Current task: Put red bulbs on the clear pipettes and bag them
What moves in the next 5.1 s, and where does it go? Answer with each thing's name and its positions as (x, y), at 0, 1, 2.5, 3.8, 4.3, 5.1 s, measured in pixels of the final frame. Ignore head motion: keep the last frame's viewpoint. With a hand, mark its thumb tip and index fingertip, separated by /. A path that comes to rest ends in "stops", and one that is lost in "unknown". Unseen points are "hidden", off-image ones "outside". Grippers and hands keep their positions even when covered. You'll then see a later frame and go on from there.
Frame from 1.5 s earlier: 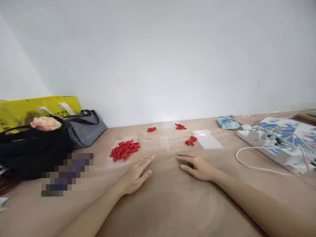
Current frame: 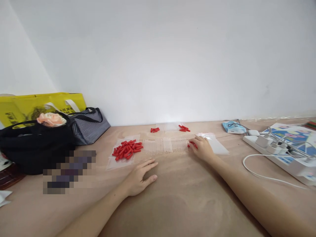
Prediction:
red rubber bulb: (193, 144) (175, 162) (165, 160) (156, 159) stops
clear pipette: hidden hidden hidden hidden (187, 146) (169, 158)
left hand: (156, 177)/(159, 165) (167, 156)/(164, 160) (169, 164)/(170, 163) (158, 161)/(160, 159) (159, 160)/(160, 159) (160, 160)/(161, 159)
right hand: (190, 143)/(189, 144) (179, 166)/(178, 159) (201, 144)/(202, 145) (185, 144)/(188, 147) (188, 144)/(190, 146) (177, 162)/(170, 160)

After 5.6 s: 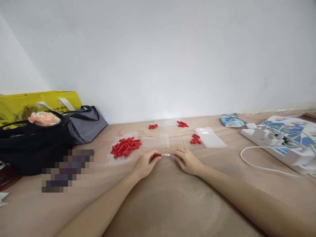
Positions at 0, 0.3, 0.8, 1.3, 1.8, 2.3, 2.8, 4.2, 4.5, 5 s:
red rubber bulb: (157, 155) (157, 156) (158, 155) (160, 159) (160, 159) (158, 157) (159, 160) (162, 159) stops
clear pipette: (168, 155) (168, 156) (168, 157) (169, 158) (170, 159) (169, 156) (170, 157) (171, 159) (171, 161) (172, 158)
left hand: (160, 157)/(161, 158) (161, 157)/(163, 158) (161, 157)/(163, 158) (162, 159)/(163, 161) (162, 159)/(163, 162) (161, 158)/(163, 160) (162, 161)/(164, 162) (165, 163)/(166, 161) (163, 162)/(166, 164) (165, 162)/(166, 161)
right hand: (175, 158)/(169, 157) (174, 160)/(170, 158) (174, 161)/(170, 160) (174, 160)/(172, 160) (174, 160)/(171, 162) (174, 157)/(171, 159) (178, 156)/(171, 157) (173, 160)/(172, 165) (174, 162)/(172, 164) (175, 159)/(172, 161)

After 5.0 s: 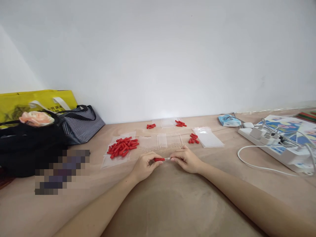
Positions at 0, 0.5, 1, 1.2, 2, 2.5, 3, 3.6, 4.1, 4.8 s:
red rubber bulb: (159, 159) (167, 143) (184, 135) stops
clear pipette: (170, 159) (176, 147) (184, 142) (184, 143) (185, 142) stops
red rubber bulb: hidden hidden hidden hidden hidden hidden hidden (195, 139) (177, 145) (171, 155)
clear pipette: hidden hidden hidden hidden (181, 141) (151, 152) (149, 152) (148, 148) (156, 151) (163, 156)
left hand: (162, 162)/(164, 161) (159, 159)/(158, 147) (157, 159)/(158, 150) (158, 160)/(158, 152) (159, 161)/(161, 155) (152, 146)/(154, 152) (152, 146)/(153, 150) (150, 146)/(153, 148) (156, 152)/(160, 150) (160, 158)/(166, 156)
right hand: (173, 159)/(169, 161) (178, 150)/(176, 150) (184, 138)/(184, 137) (186, 137)/(185, 137) (183, 139)/(184, 142) (158, 156)/(160, 157) (189, 145)/(191, 145) (195, 140)/(198, 142) (180, 146)/(177, 142) (170, 159)/(167, 157)

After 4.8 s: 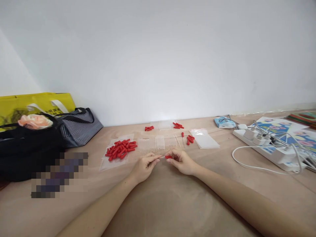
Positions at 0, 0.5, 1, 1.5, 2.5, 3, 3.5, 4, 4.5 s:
red rubber bulb: (169, 157) (169, 159) (168, 163) (168, 161) (167, 163) (170, 161) (172, 162) (171, 156) (175, 141)
clear pipette: (160, 157) (161, 159) (161, 163) (160, 162) (161, 164) (161, 161) (163, 163) (162, 160) (168, 154)
left hand: (158, 160)/(164, 158) (159, 162)/(165, 159) (159, 164)/(164, 162) (160, 164)/(162, 159) (160, 164)/(162, 166) (159, 163)/(161, 162) (160, 165)/(161, 168) (159, 163)/(161, 164) (161, 164)/(162, 162)
right hand: (168, 161)/(165, 159) (168, 161)/(164, 162) (168, 165)/(165, 166) (169, 161)/(164, 160) (167, 165)/(164, 165) (167, 164)/(168, 162) (167, 165)/(171, 164) (168, 167)/(168, 157) (172, 144)/(173, 137)

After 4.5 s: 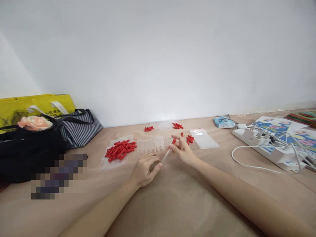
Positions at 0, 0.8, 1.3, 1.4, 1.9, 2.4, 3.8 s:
red rubber bulb: (174, 141) (178, 133) stops
clear pipette: (167, 154) hidden hidden hidden (179, 142) stops
red rubber bulb: hidden hidden hidden hidden hidden (189, 141) (166, 159)
clear pipette: hidden hidden hidden (176, 143) (157, 153) (154, 157) (157, 160)
left hand: (160, 164)/(161, 162) (160, 163)/(161, 167) (160, 163)/(161, 168) (161, 164)/(162, 167) (154, 151)/(159, 154) (155, 160)/(157, 158) (156, 162)/(158, 161)
right hand: (171, 144)/(171, 137) (178, 134)/(180, 134) (179, 142)/(179, 143) (179, 141)/(180, 142) (159, 161)/(159, 160) (190, 140)/(192, 141) (170, 161)/(168, 158)

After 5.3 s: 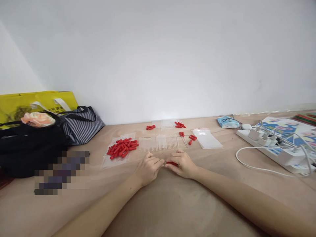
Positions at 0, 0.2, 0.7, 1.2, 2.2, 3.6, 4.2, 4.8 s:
red rubber bulb: (171, 163) (172, 162) (174, 160) (173, 162) (189, 130) (184, 134) stops
clear pipette: (162, 163) (163, 162) (163, 160) (163, 163) (185, 142) hidden (185, 142) (185, 142)
clear pipette: hidden hidden hidden hidden hidden (173, 142) (163, 150) (161, 155)
left hand: (160, 165)/(164, 166) (162, 164)/(164, 164) (160, 162)/(161, 162) (161, 163)/(162, 166) (161, 164)/(161, 156) (162, 163)/(163, 157) (157, 157)/(161, 152) (155, 157)/(161, 156)
right hand: (166, 166)/(166, 167) (166, 165)/(166, 165) (170, 164)/(169, 162) (168, 166)/(167, 165) (185, 128)/(188, 128) (172, 143)/(173, 147) (171, 152)/(172, 151) (191, 142)/(192, 142)

